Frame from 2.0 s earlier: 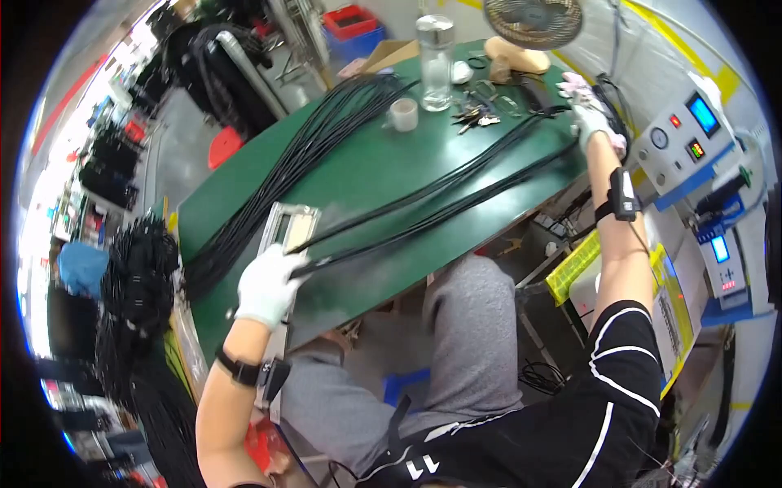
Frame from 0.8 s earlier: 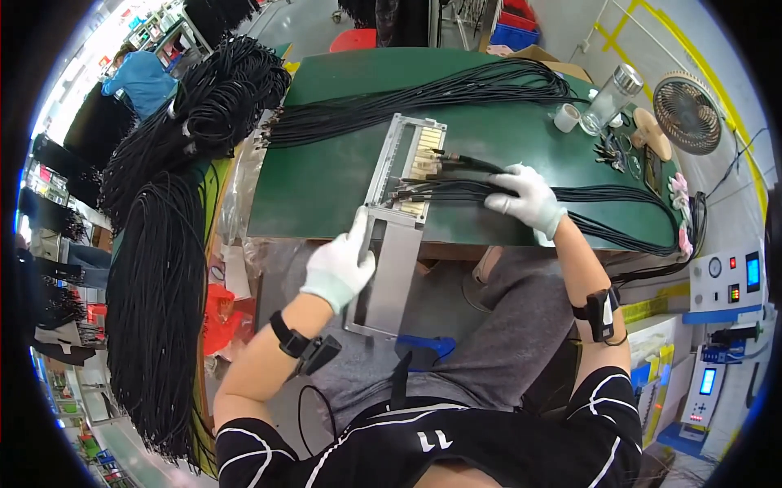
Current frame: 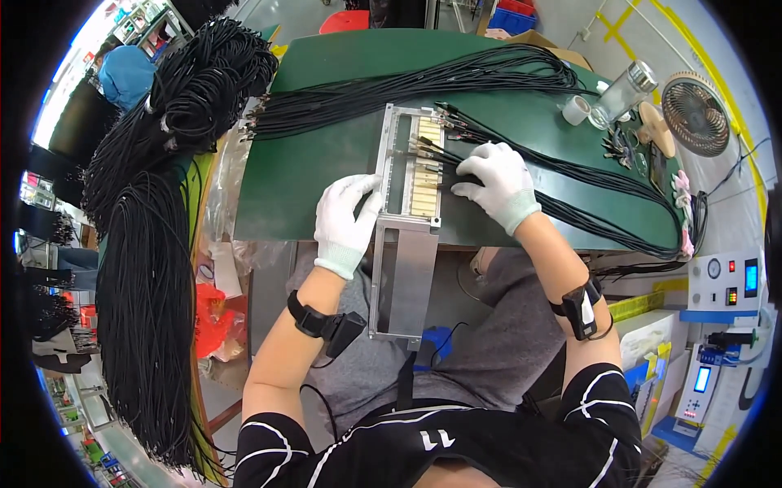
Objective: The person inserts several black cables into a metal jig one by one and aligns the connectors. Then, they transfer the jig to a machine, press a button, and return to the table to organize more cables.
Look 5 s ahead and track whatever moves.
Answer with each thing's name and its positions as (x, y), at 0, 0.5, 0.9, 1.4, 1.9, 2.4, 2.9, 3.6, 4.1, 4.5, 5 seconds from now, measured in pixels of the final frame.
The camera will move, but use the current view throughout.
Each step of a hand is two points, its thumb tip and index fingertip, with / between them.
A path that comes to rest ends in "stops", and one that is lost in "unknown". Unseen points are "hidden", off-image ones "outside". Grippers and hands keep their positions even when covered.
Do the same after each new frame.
looped bunch of black cables: (565, 212) (561, 211) (549, 209) (545, 205) (550, 207) (551, 210) (541, 203) (535, 200) (547, 204) stops
left hand: (379, 198)/(375, 180) (388, 198)/(380, 191) (409, 206)/(398, 199) (400, 217)/(391, 214) (377, 198)/(372, 194) (391, 207)/(389, 191) (363, 200)/(362, 186) (365, 198)/(362, 189) (364, 194)/(368, 189) (399, 211)/(396, 192) (416, 221)/(412, 200)
right hand: (462, 184)/(469, 169) (461, 186)/(463, 176) (436, 210)/(436, 197) (420, 230)/(421, 211) (442, 209)/(445, 201) (440, 210)/(442, 202) (420, 181)/(427, 172) (422, 205)/(428, 196) (434, 197)/(441, 193) (432, 200)/(437, 193) (452, 175)/(458, 165)

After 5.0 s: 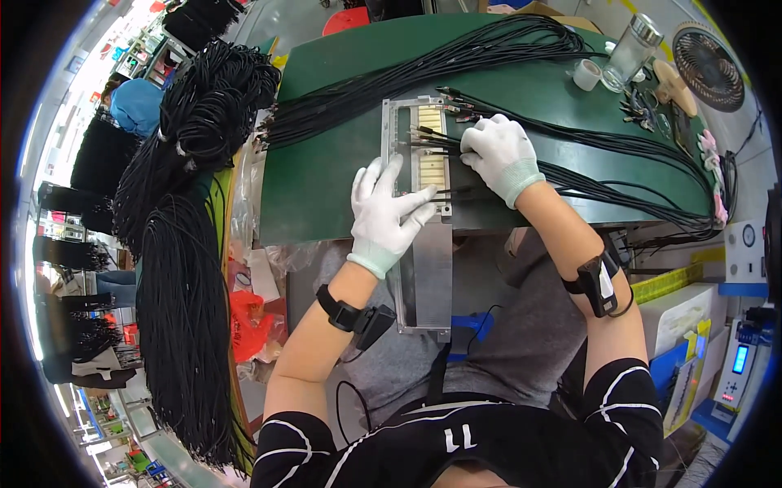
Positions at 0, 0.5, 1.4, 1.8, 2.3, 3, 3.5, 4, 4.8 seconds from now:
left hand: (433, 210)/(427, 189) (395, 189)/(389, 187) (431, 205)/(427, 183) (405, 184)/(397, 176) (400, 179)/(384, 188) (380, 172)/(380, 171) (420, 186)/(413, 169) (422, 184)/(412, 168) (382, 166)/(378, 166)
right hand: (465, 159)/(470, 148) (443, 190)/(445, 179) (459, 172)/(459, 163) (468, 147)/(469, 137) (432, 193)/(433, 179) (454, 170)/(460, 167) (450, 179)/(455, 172) (463, 145)/(469, 136) (453, 166)/(456, 157)

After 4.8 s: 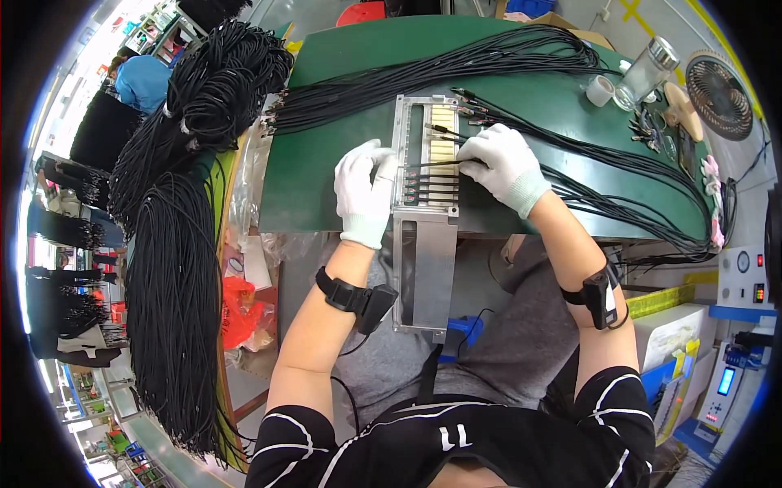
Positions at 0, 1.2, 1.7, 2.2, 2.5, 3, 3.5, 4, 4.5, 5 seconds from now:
looped bunch of black cables: (574, 192) (577, 194) (574, 191) (577, 193) (576, 192) (579, 194) (577, 195) (577, 195) (590, 201) (592, 207)
left hand: (392, 161)/(387, 161) (441, 185)/(440, 164) (409, 156)/(402, 158) (391, 150)/(390, 151) (430, 169)/(430, 154) (416, 154)/(407, 150) (391, 147)/(385, 149) (393, 146)/(394, 144) (435, 174)/(437, 156) (436, 175)/(430, 165)
right hand: (463, 168)/(466, 159) (468, 162)/(472, 154) (461, 164)/(464, 157) (465, 158)/(465, 152) (460, 159)/(462, 153) (462, 156)/(466, 147) (466, 157)/(468, 147) (469, 151)/(469, 144) (491, 128)/(498, 117) (487, 142)/(488, 133)

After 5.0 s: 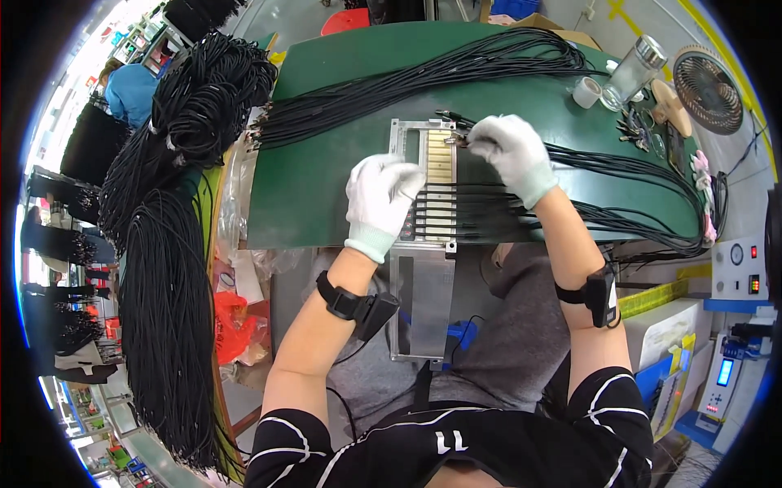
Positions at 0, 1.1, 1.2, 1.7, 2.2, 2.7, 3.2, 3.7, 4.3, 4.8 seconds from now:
left hand: (423, 185)/(417, 175) (397, 163)/(394, 159) (404, 165)/(401, 161) (412, 170)/(415, 160) (432, 185)/(428, 171) (424, 175)/(417, 174) (420, 172)/(414, 170) (392, 162)/(387, 157) (391, 159)/(394, 159) (430, 181)/(428, 162)
right hand: (474, 150)/(475, 140) (461, 175)/(465, 172) (460, 175)/(463, 171) (457, 176)/(458, 172) (468, 142)/(474, 132) (440, 183)/(443, 168) (436, 181)/(435, 166) (457, 168)/(457, 161) (467, 167)/(468, 162) (457, 167)/(464, 161)

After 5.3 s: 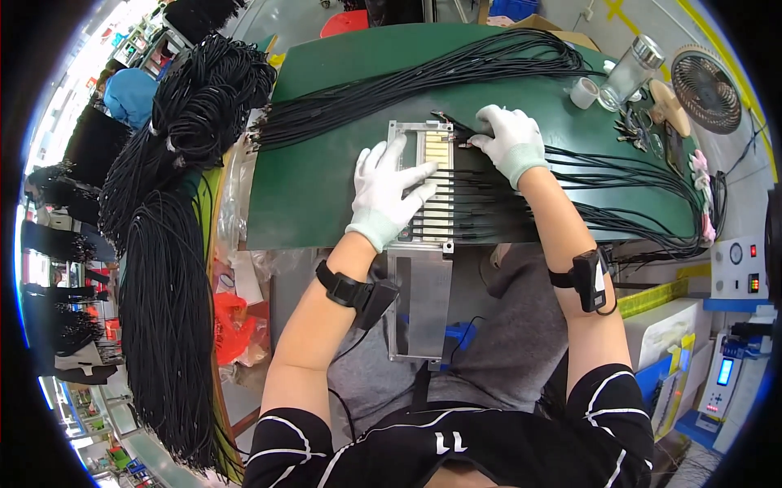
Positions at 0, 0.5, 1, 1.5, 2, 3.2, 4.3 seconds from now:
looped bunch of black cables: (582, 212) (579, 192) (573, 183) (576, 185) (576, 184) (581, 183) (576, 185)
left hand: (430, 188)/(431, 168) (419, 173)/(416, 163) (392, 155)/(382, 158) (385, 154)/(384, 151) (416, 160)/(414, 148) (407, 153)/(401, 146) (400, 152)/(400, 146)
right hand: (476, 135)/(480, 127) (477, 134)/(479, 126) (450, 163)/(449, 152) (467, 154)/(470, 153) (464, 157)/(466, 155) (468, 138)/(469, 129) (463, 149)/(464, 145)

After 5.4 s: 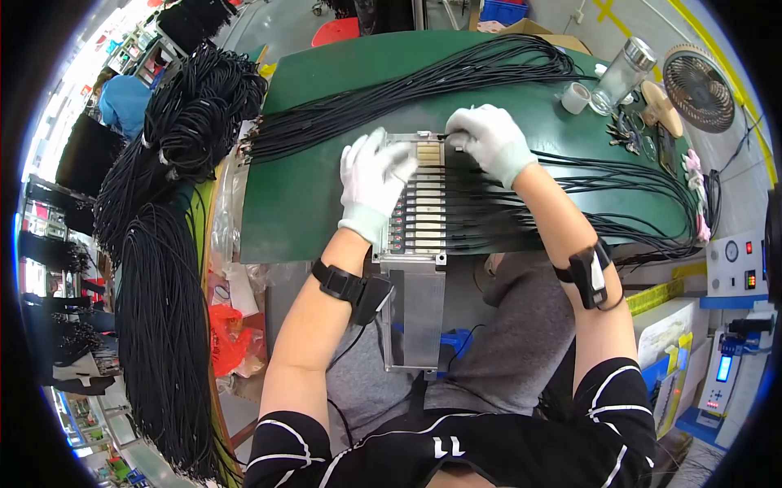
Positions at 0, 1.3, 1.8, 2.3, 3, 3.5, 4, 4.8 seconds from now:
left hand: (414, 168)/(411, 157) (390, 155)/(394, 152) (425, 177)/(424, 161) (405, 155)/(399, 149) (375, 144)/(378, 140) (410, 154)/(409, 142) (421, 163)/(419, 149) (379, 141)/(379, 138)
right hand: (451, 140)/(455, 130) (450, 154)/(453, 150) (475, 143)/(475, 136) (429, 156)/(431, 148) (456, 144)/(457, 141) (450, 146)/(453, 142) (459, 137)/(463, 130) (452, 142)/(455, 138)

